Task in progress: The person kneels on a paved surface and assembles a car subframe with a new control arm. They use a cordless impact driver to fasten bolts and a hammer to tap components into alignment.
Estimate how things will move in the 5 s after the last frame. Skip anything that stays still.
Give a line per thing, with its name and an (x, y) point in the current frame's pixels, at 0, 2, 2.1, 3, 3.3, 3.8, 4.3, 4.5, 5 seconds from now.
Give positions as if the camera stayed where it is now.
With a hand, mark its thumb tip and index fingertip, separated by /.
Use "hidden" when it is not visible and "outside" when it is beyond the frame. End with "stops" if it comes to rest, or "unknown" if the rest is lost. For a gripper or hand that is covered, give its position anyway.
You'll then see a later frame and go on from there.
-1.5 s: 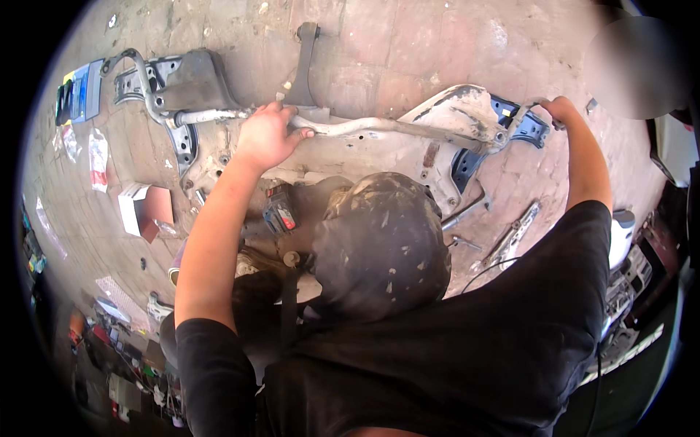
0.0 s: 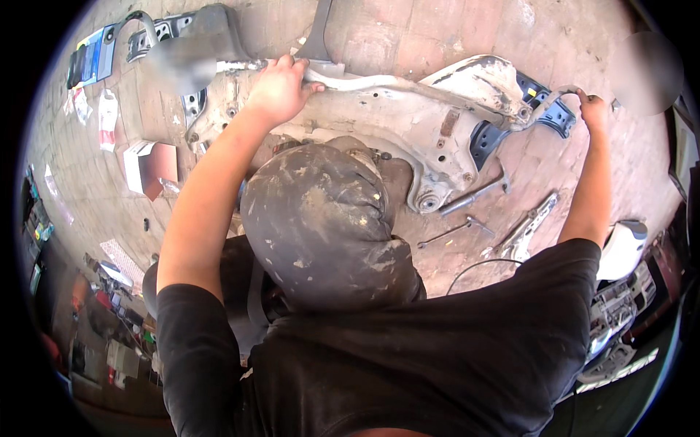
long bent metal sway bar: (341, 84) (351, 61) (352, 61) (342, 72) (342, 72) (342, 72) (342, 72) (342, 72) (354, 79)
small metal bolt: hidden (245, 78) (246, 77) (242, 98) (232, 102) (235, 104) (189, 91) (149, 55) hidden
left hand: (317, 86)/(302, 62) (273, 80)/(244, 73) (269, 80)/(241, 73) (274, 97)/(237, 91) (251, 103)/(231, 97) (244, 110)/(234, 98) (197, 93)/(187, 86) (156, 53)/(150, 50) outside
right hand: (575, 89)/(582, 106) (561, 89)/(577, 89) (560, 88)/(577, 89) (424, 123)/(445, 103) (389, 117)/(407, 90) (351, 119)/(367, 94) (276, 73)/(262, 51) (280, 119)/(274, 75) (280, 150)/(261, 93)

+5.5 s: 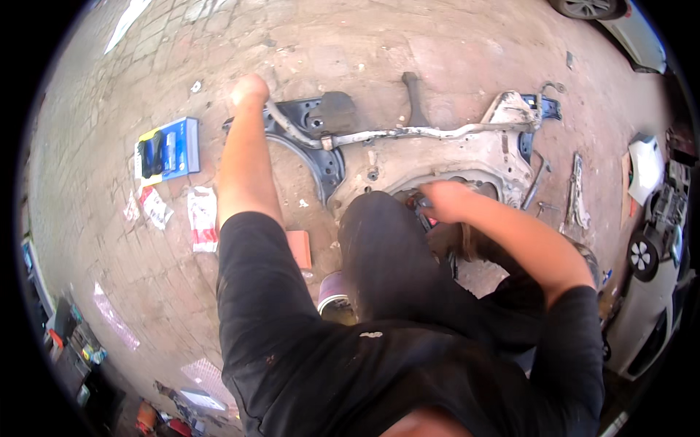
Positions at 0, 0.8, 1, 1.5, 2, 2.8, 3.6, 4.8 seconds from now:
long bent metal sway bar: (435, 133) (426, 138) (430, 143) (432, 148) (436, 144) (438, 150) (435, 145) (436, 141)
left hand: (260, 84)/(254, 85) (250, 93)/(243, 97) (253, 96)/(242, 106) (256, 104)/(247, 115) (248, 104)/(232, 119) (247, 123)/(238, 142) (228, 107)/(236, 102) (241, 100)/(234, 105)
right hand: (424, 210)/(428, 197) (493, 241)/(481, 195) (505, 242)/(486, 189) (509, 184)/(492, 151) (515, 185)/(499, 149) (511, 194)/(495, 156) (504, 197)/(493, 161) (496, 174)/(488, 150)

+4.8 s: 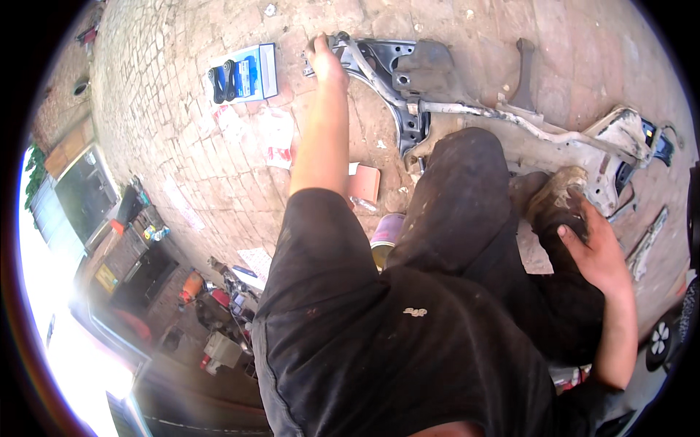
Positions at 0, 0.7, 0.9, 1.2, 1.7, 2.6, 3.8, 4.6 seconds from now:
left hand: (320, 35)/(314, 34) (368, 77)/(378, 100) (367, 80)/(374, 99) (365, 81)/(373, 96) (360, 84)/(368, 91) (354, 82)/(365, 90) (439, 89)/(425, 73) (435, 79)/(426, 74)
right hand: (566, 230)/(575, 194) (540, 126)/(535, 134) (538, 127)/(538, 136) (536, 130)/(535, 139) (540, 135)/(537, 139) (534, 128)/(530, 150) (521, 128)/(557, 139) (513, 135)/(553, 131)

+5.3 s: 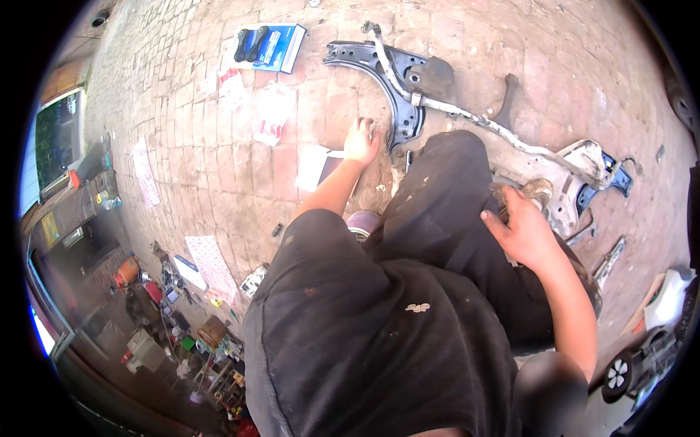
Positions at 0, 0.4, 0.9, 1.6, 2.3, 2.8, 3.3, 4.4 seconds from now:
small metal bolt: (371, 129) (378, 178) (402, 178) (408, 141) (414, 97) (408, 95) hidden hidden
left hand: (376, 130)/(370, 120) (384, 185)/(378, 174) (410, 182)/(402, 180) (432, 160)/(433, 153) (420, 101)/(413, 101) (417, 94)/(401, 86) (413, 97)/(418, 69) (407, 94)/(416, 67)
right hand: (488, 215)/(501, 189) (479, 254)/(488, 225) (494, 225)/(508, 200) (483, 237)/(494, 209) (471, 257)/(479, 217) unknown

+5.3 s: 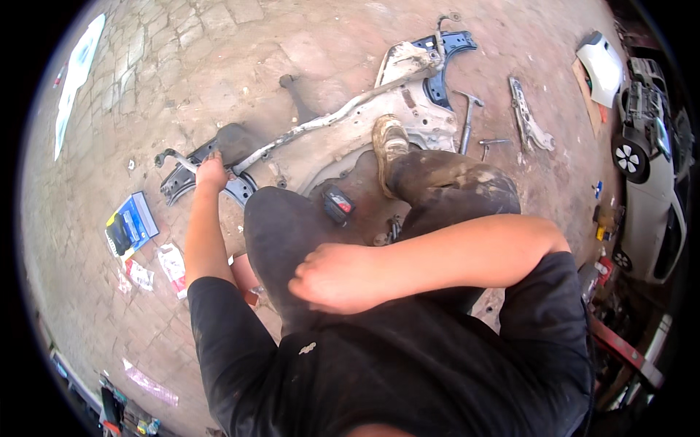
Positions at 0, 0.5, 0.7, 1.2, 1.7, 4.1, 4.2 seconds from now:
left hand: (229, 178)/(215, 150) (227, 178)/(214, 150) (227, 178)/(214, 150) (228, 178)/(215, 150) (228, 179)/(215, 151) (241, 172)/(232, 160) (250, 167)/(243, 157)
right hand: (324, 302)/(312, 290) outside outside outside (330, 416)/(318, 415) (446, 243)/(447, 238) (449, 239)/(450, 234)

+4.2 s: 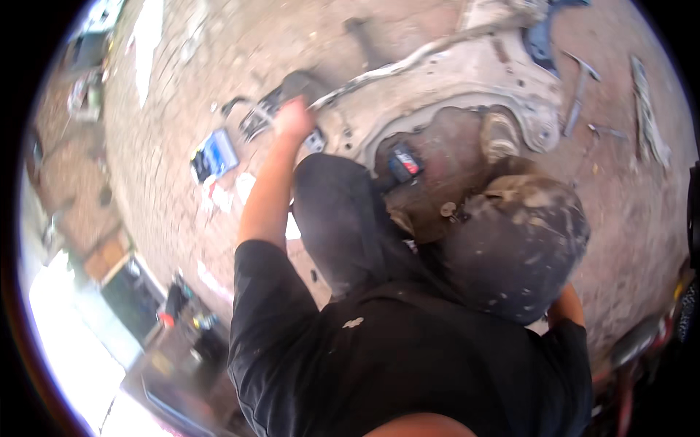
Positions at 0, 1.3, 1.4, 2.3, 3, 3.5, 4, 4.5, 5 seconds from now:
blue cordless impact driver: (398, 169) (372, 171) (374, 152) (540, 89) (555, 88) (540, 88) (556, 81) (548, 83) (548, 85)
left hand: (312, 115)/(306, 104) (363, 156)/(340, 151) (371, 139)/(349, 130) (454, 68)/(425, 30) (458, 82)/(427, 42) unknown
right hand: (524, 225)/(528, 220) (437, 111)/(431, 97) (442, 114)/(432, 94) (546, 92)/(540, 66) (553, 85)/(551, 61) (540, 85)/(541, 65) (559, 72)/(553, 54) (551, 77)/(551, 54) (548, 81)/(550, 65)

